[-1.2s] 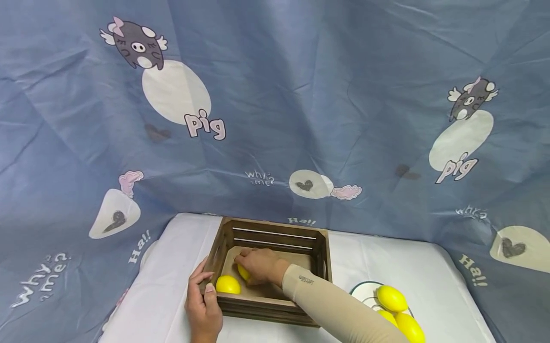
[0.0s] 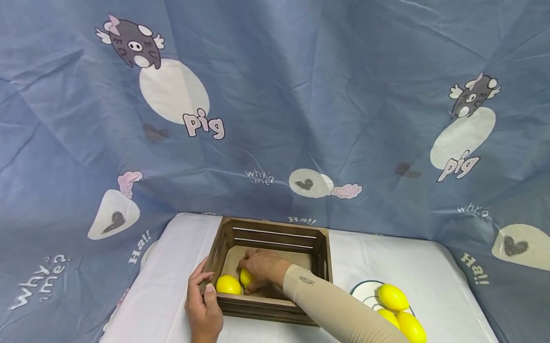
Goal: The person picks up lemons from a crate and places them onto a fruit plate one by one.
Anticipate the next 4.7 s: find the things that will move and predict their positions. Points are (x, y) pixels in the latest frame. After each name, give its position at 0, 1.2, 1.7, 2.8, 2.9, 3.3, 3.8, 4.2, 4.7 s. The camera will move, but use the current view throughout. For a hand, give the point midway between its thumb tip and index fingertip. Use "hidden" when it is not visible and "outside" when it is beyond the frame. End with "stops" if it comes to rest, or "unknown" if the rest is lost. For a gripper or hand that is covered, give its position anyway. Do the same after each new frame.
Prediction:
yellow lemon: (246, 278) (249, 272) (248, 269) (243, 266) (242, 266) (245, 264) (249, 262) (258, 263) (289, 262)
right hand: (238, 283) (243, 275) (241, 271) (234, 269) (234, 269) (235, 266) (237, 263) (244, 262) (274, 260)

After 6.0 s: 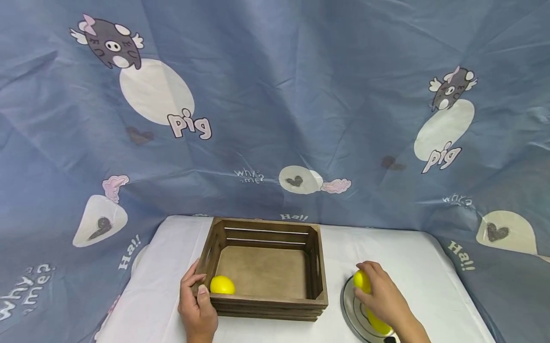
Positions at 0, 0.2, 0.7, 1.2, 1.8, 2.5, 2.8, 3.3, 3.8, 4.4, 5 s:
yellow lemon: (363, 282) (360, 286) (357, 290) (355, 291) (354, 290) stops
right hand: (350, 278) (348, 283) (347, 288) (346, 290) (342, 284) (321, 257) (291, 257) (265, 258) (248, 256) (227, 274) (221, 285)

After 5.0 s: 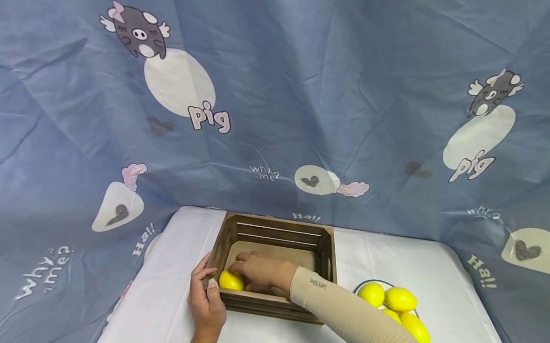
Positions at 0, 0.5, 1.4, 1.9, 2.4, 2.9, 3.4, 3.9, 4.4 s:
yellow lemon: (231, 281) (234, 284) (241, 285) (242, 286) (243, 285) (244, 284) (243, 280) (243, 277) (242, 275)
right hand: (231, 280) (233, 285) (238, 289) (242, 288) (239, 284) (241, 286) (239, 281) (237, 278) (236, 276)

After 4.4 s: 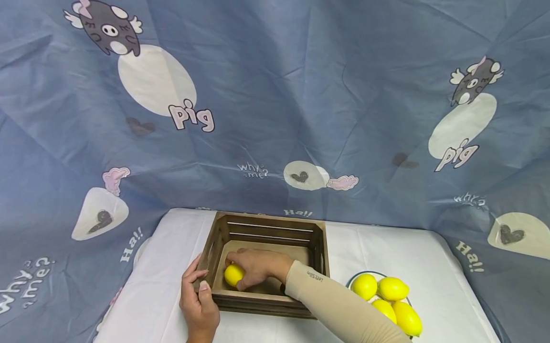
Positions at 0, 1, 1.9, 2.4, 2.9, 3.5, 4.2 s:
yellow lemon: (234, 275) (237, 263) (297, 265) (360, 270) (379, 289) (366, 306) (359, 306)
right hand: (228, 276) (228, 264) (284, 265) (348, 267) (369, 285) (360, 304) (354, 305)

